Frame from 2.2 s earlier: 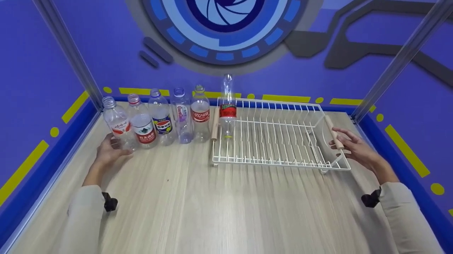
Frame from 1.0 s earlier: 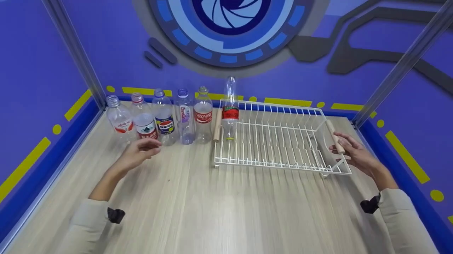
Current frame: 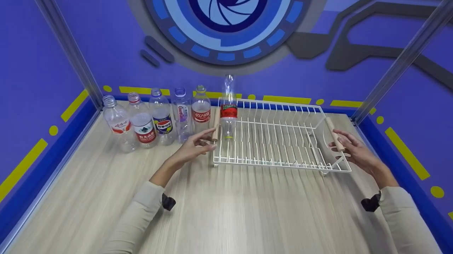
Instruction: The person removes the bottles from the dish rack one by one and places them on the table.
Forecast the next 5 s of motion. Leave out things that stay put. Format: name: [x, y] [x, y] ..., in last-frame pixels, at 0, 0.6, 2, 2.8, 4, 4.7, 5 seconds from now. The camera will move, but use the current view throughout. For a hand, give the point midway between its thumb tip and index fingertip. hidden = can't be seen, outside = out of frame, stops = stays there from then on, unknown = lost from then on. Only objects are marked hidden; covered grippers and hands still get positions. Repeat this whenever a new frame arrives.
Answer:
clear bottle with red label and yellow neck ring: [229, 108] [229, 108] [229, 108] [229, 108] [240, 110] [262, 114] [262, 121]
right hand: [337, 138] [337, 138] [273, 119] [235, 122] [258, 116] [286, 114] [286, 121]

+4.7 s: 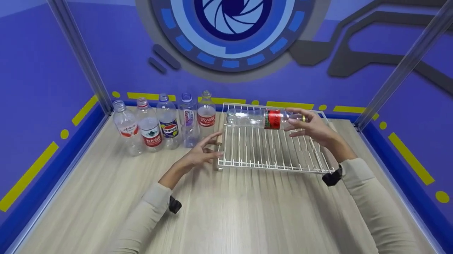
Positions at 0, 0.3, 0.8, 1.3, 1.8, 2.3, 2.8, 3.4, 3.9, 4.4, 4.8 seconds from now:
clear bottle with red label and yellow neck ring: [265, 119] [266, 125] [265, 133] [260, 142] [257, 149] [255, 150] [240, 148] [207, 134] [178, 125] [142, 117] [112, 116]
left hand: [225, 145] [224, 146] [224, 143] [234, 149] [235, 160] [232, 160] [220, 158] [192, 152] [172, 149] [151, 143] [132, 140]
right hand: [289, 118] [290, 125] [288, 133] [285, 140] [283, 145] [281, 147] [299, 135] [332, 132] [340, 139] [339, 143] [339, 143]

